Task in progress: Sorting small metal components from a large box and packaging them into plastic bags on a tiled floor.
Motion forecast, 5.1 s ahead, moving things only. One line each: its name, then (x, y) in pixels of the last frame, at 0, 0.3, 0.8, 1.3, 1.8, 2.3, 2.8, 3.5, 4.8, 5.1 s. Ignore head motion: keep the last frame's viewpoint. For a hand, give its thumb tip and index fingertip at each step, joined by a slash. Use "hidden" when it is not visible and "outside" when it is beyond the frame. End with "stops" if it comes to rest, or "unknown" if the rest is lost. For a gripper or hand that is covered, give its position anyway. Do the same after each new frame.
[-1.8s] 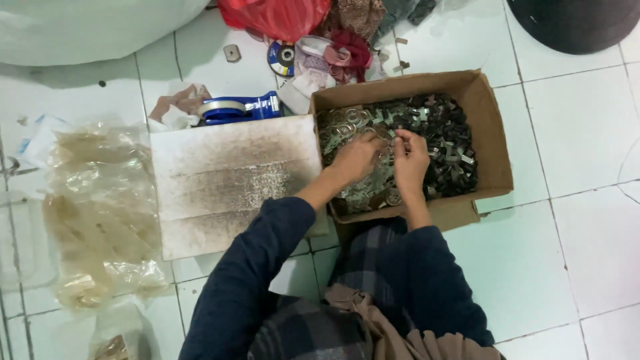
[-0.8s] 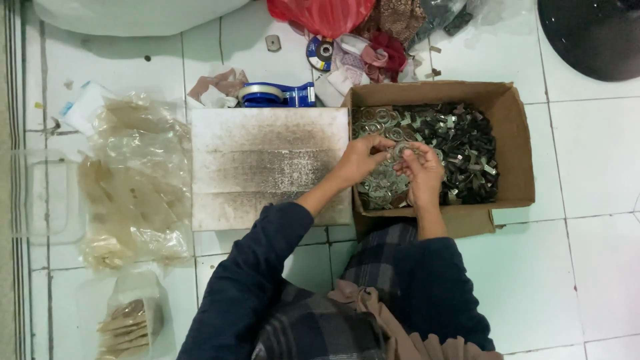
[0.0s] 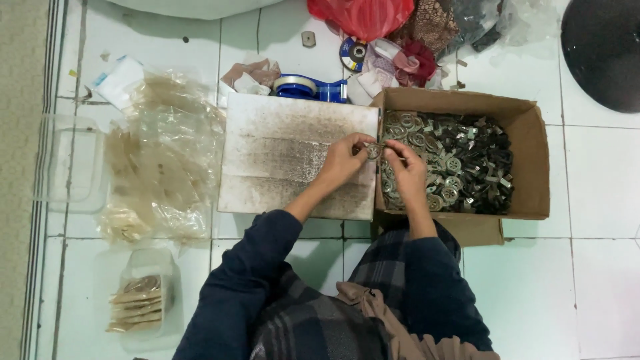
round silver metal disc: (372, 150) (314, 127) (305, 127) stops
round silver metal disc: hidden hidden hidden hidden hidden (394, 158) (301, 154) (306, 145) stops
left hand: (367, 153)/(374, 143) (307, 130)/(312, 118) (298, 127)/(301, 114) (395, 162)/(396, 168) (392, 160)/(393, 163) (390, 164)/(389, 157) (293, 152)/(290, 149) (388, 139)/(394, 129) (389, 149)/(394, 146) (390, 142)/(390, 147)
right hand: (386, 151)/(387, 142) (318, 130)/(319, 120) (311, 129)/(314, 121) (408, 172)/(410, 163) (407, 167)/(409, 164) (400, 161)/(403, 159) (303, 150)/(314, 150) (397, 135)/(397, 131) (411, 163)/(403, 161) (410, 160)/(407, 154)

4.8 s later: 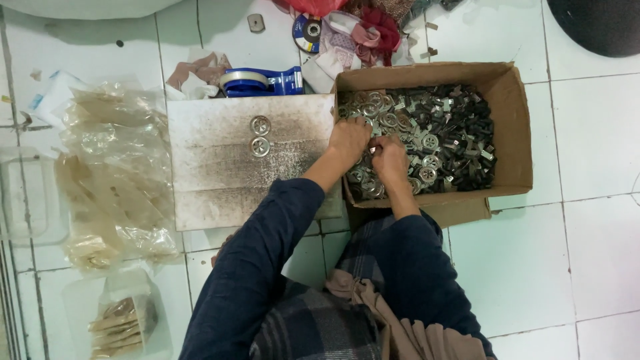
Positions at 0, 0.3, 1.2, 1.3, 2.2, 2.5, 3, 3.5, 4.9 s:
round silver metal disc: hidden hidden hidden hidden (251, 175) (263, 166) stops
round silver metal disc: hidden hidden hidden hidden hidden hidden hidden (380, 137) (262, 186)
left hand: (355, 136)/(360, 132) (354, 130)/(355, 134) (361, 138)/(363, 133) (364, 142)/(374, 124) (248, 176)/(251, 166) (354, 146)/(358, 146) (366, 152)/(364, 155) (370, 142)/(371, 138) (350, 147)/(353, 142)
right hand: (379, 148)/(371, 146) (377, 146)/(373, 139) (371, 145)/(372, 140) (373, 141)/(375, 135) (260, 170)/(260, 157) (372, 133)/(370, 126) (378, 154)/(376, 145) (387, 142)/(387, 133) (370, 138)/(370, 134)

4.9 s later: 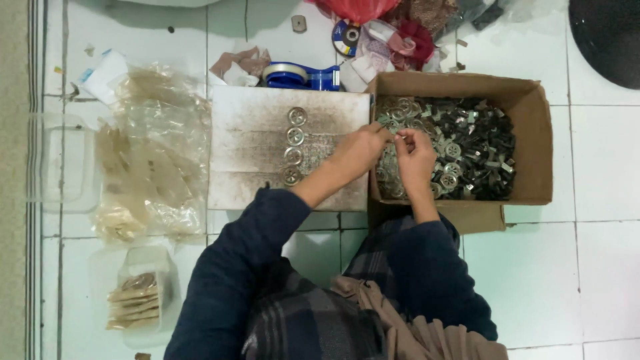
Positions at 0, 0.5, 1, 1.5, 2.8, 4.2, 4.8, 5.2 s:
round silver metal disc: hidden hidden (399, 134) (376, 148) hidden (297, 181) stops
round silver metal disc: hidden hidden hidden hidden hidden hidden (411, 142) (349, 110)
left hand: (381, 142)/(384, 137) (383, 145)/(382, 151) (399, 131)/(398, 133) (372, 151)/(370, 144) (375, 142)/(378, 134) (388, 157)/(387, 161) (396, 148)/(409, 131) (345, 113)/(345, 92)
right hand: (400, 136)/(401, 132) (383, 159)/(391, 148) (403, 136)/(407, 130) (382, 149)/(386, 144) (404, 132)/(405, 128) (404, 159)/(405, 157) (414, 149)/(416, 135) (356, 111)/(357, 104)

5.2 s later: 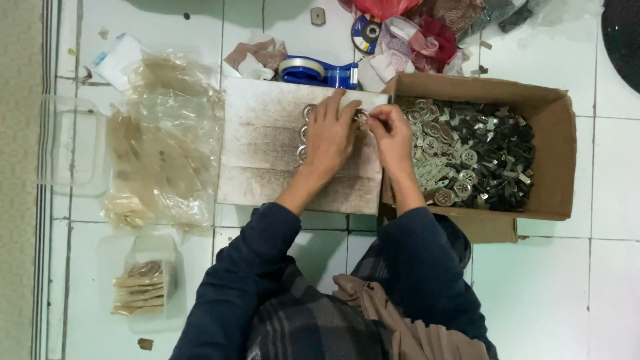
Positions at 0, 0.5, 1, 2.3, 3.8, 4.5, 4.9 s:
round silver metal disc: (361, 118) (328, 115) (333, 115) stops
left hand: (357, 122)/(358, 101) (314, 127)/(320, 113) (422, 160)/(436, 146) (327, 146)/(330, 132) (403, 166)/(402, 169) (324, 157)/(330, 151) (314, 162)/(321, 155)
right hand: (368, 121)/(371, 114) (333, 116)/(340, 105) (451, 138)/(453, 133) (335, 140)/(340, 132) (417, 174)/(417, 166) (338, 160)/(342, 151) (325, 155)/(329, 149)

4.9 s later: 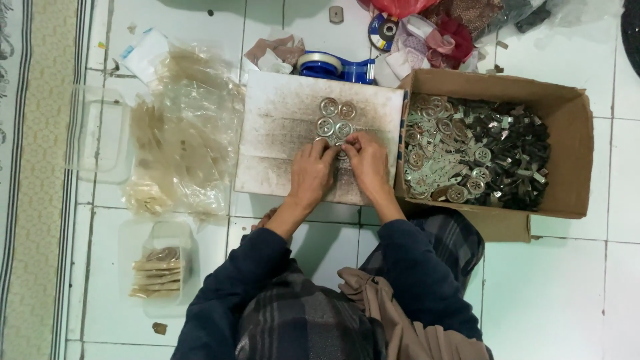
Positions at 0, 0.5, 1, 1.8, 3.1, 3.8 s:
round silver metal disc: hidden hidden hidden (420, 158) (336, 173) (336, 173)
left hand: (331, 156)/(338, 150) (357, 140)/(364, 134) (421, 159)/(418, 166) (411, 159)/(408, 153) (417, 158)/(411, 163) (418, 158)/(433, 143)
right hand: (342, 149)/(347, 144) (376, 137)/(380, 131) (426, 167)/(432, 151) (428, 160)/(435, 156) (424, 156)/(425, 142) (429, 152)/(435, 147)

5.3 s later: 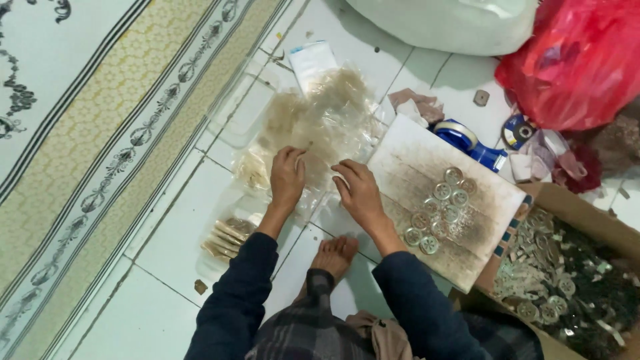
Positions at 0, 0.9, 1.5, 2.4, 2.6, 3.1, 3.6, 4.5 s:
round silver metal disc: (453, 176) (453, 176) (453, 176) (453, 176) (453, 176) (453, 176) (453, 176) (516, 169)
clear plastic bag: (312, 165) (332, 156) outside (523, 205) (531, 205) (522, 164) (509, 150) (489, 172)
left hand: (301, 162)/(305, 152) (325, 155)/(328, 150) (602, 92)/(591, 101) (513, 187)/(544, 175) (528, 189)/(532, 184) (506, 158)/(520, 149) (504, 129)/(534, 124) (497, 155)/(501, 151)
right hand: (335, 176)/(332, 166) (377, 161)/(381, 140) (526, 195)/(533, 159) (558, 183)/(548, 198) (565, 181)/(552, 192) (521, 165)/(535, 150) (478, 176)/(489, 167) (514, 171)/(521, 168)

